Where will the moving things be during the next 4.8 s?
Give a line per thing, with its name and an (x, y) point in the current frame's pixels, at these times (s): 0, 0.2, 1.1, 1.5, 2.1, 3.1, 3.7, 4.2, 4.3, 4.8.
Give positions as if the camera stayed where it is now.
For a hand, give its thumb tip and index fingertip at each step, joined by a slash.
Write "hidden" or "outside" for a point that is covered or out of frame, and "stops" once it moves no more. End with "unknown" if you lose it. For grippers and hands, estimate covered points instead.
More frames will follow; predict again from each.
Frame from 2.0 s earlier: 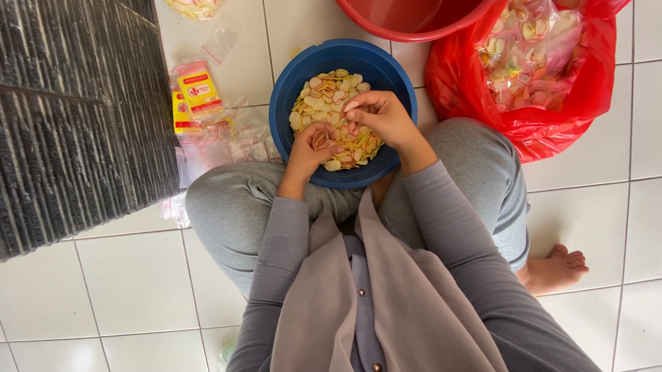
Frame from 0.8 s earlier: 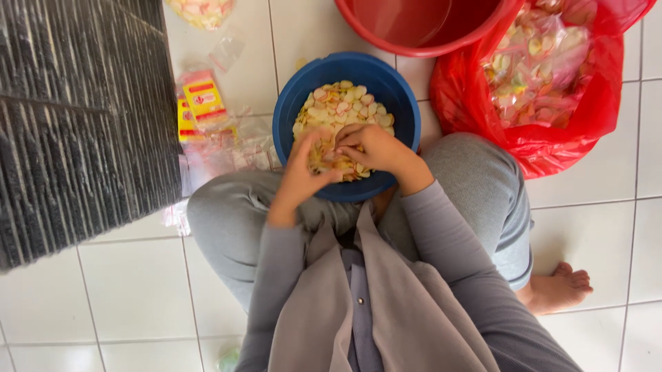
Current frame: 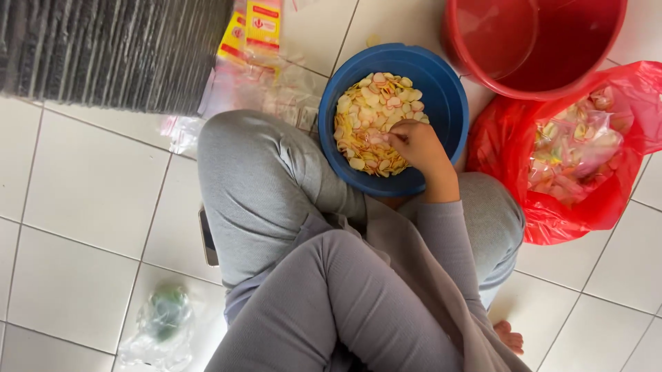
small clear plastic bag: (379, 138) (378, 137) (377, 134) (377, 126) (380, 123) hidden hidden hidden hidden hidden
small clear plastic bag: hidden hidden hidden hidden hidden hidden hidden (276, 84) (276, 84) (354, 109)
right hand: (386, 136)/(387, 138) (387, 137)/(388, 138) (387, 136)/(389, 140) (385, 130)/(385, 129) (392, 125)/(391, 116) (533, 157)/(528, 152) (395, 139)/(391, 127) (275, 98)/(277, 90) (276, 92)/(281, 91) (362, 126)/(359, 123)

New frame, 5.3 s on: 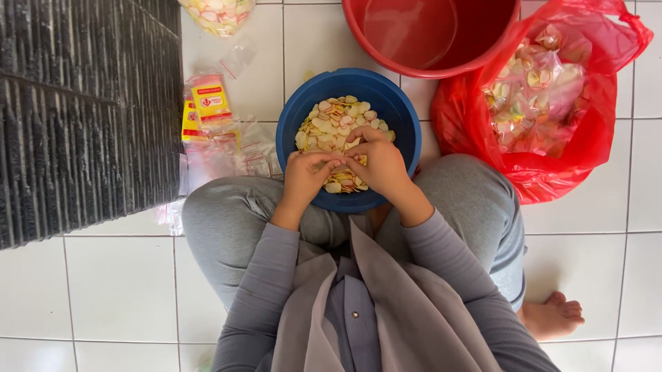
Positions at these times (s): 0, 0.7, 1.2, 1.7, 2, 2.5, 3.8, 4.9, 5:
small clear plastic bag: (340, 159) (325, 163) (331, 207) (369, 264) (366, 218) (363, 216) (340, 174) (331, 175) (331, 173)
left hand: (339, 161)/(337, 154) (326, 157)/(323, 180) (325, 196)/(324, 215) (367, 256)/(357, 267) (369, 210)/(357, 221) (364, 203)/(356, 214) (331, 175)/(322, 192) (333, 178)/(341, 164) (333, 177)/(343, 164)
right hand: (346, 161)/(347, 158) (325, 170)/(334, 169) (336, 219)/(334, 213) (370, 263)/(362, 263) (368, 216)/(358, 203) (367, 209)/(363, 208) (344, 167)/(344, 167) (332, 178)/(331, 172) (332, 177)/(334, 174)

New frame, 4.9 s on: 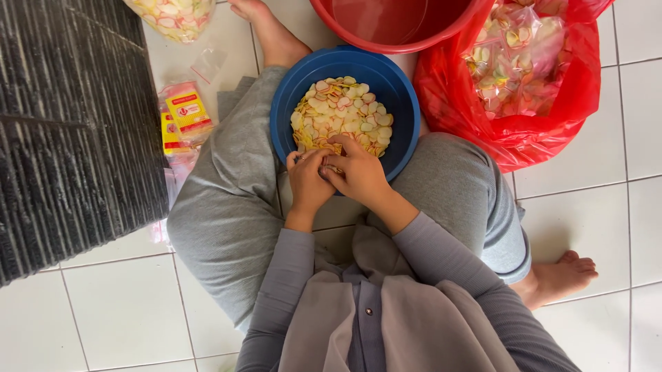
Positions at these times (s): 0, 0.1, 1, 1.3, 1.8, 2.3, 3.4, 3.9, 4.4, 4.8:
left hand: (326, 170)/(333, 155) (326, 168)/(334, 154) (325, 163)/(321, 160) (338, 158)/(327, 157) (338, 161)/(326, 156) (333, 152)/(329, 144) (338, 156)/(324, 150) (336, 157)/(324, 150) (328, 156)/(323, 151) (332, 156)/(323, 159)
right hand: (325, 170)/(324, 164) (325, 168)/(327, 165) (312, 176)/(324, 168) (348, 136)/(345, 125) (358, 148)/(357, 152) (342, 146)/(338, 143) (363, 132)/(365, 133) (333, 144)/(334, 142) (324, 149)/(324, 155) (352, 134)/(353, 128)

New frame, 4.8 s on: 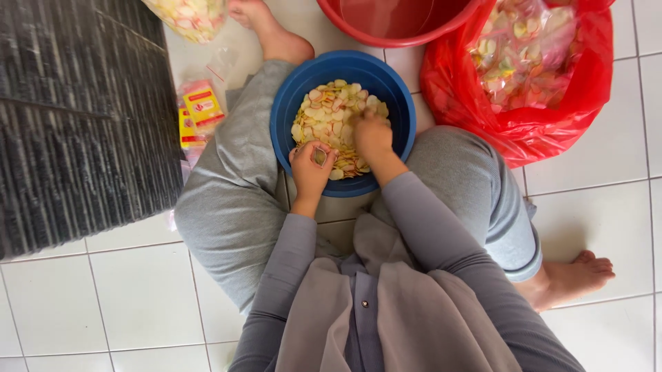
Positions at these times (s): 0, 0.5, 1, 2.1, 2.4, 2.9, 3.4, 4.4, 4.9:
small clear plastic bag: (320, 156) (314, 144) (317, 144) (329, 144) (328, 144) (331, 148) (327, 143) (322, 151) (312, 145)
left hand: (336, 150)/(327, 152) (331, 139)/(319, 140) (334, 135)/(323, 134) (340, 143)/(333, 135) (338, 143)/(333, 137) (336, 148)/(334, 140) (348, 146)/(333, 136) (344, 151)/(335, 143) (330, 149)/(314, 143)
right hand: (357, 129)/(359, 124) (346, 158)/(343, 145) (354, 143)/(357, 148) (338, 125)/(337, 130) (335, 138)/(330, 134) (331, 141)/(328, 137) (348, 142)/(350, 140) (336, 134)/(326, 140) (344, 114)/(338, 104)

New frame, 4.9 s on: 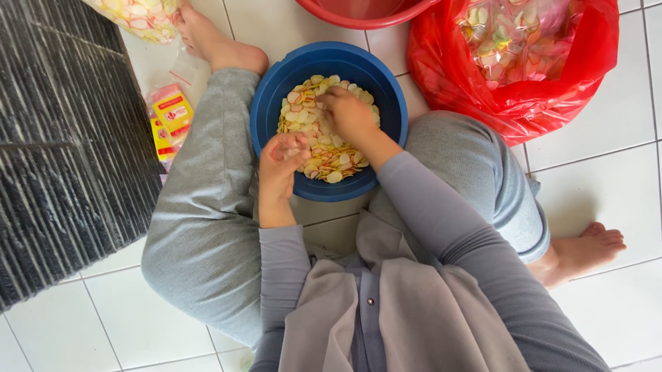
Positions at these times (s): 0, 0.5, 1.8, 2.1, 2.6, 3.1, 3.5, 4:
small clear plastic bag: (294, 151) (297, 150) (316, 161) (306, 167) (301, 164) (310, 163) stops
left hand: (314, 153)/(296, 149) (318, 149)/(303, 138) (340, 166)/(330, 163) (333, 174)/(315, 168) (327, 165)/(312, 160) (338, 169)/(329, 156) (341, 174)/(333, 161) (335, 173)/(329, 158)
right hand: (327, 110)/(320, 100) (311, 103)/(314, 97) (308, 146)/(310, 144) (325, 109)/(323, 98) (319, 106)/(317, 101) (301, 154)/(296, 151) (317, 166)/(311, 166) (308, 164)/(314, 162)

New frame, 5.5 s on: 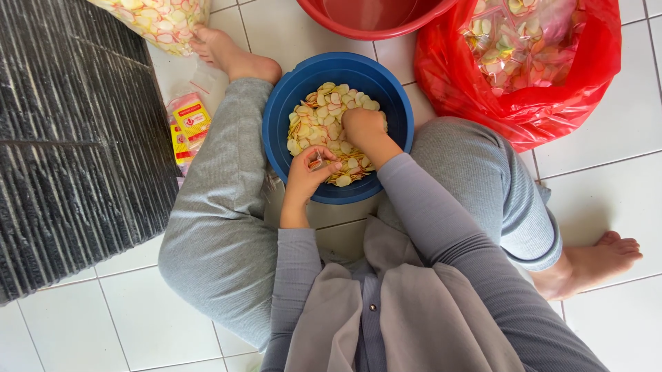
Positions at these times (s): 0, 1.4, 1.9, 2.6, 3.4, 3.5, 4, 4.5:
left hand: (342, 164)/(331, 155) (355, 178)/(347, 169) (352, 168)/(340, 160) (341, 169)/(321, 147) (349, 154)/(338, 148) (348, 153)/(334, 146) (344, 151)/(334, 142) (347, 154)/(338, 147)
right hand: (352, 129)/(355, 128) (329, 167)/(332, 166) (327, 165)/(332, 161) (328, 159)/(324, 161) (356, 108)/(354, 107) (361, 120)/(362, 123) (340, 121)/(334, 121) (329, 130)/(331, 134)

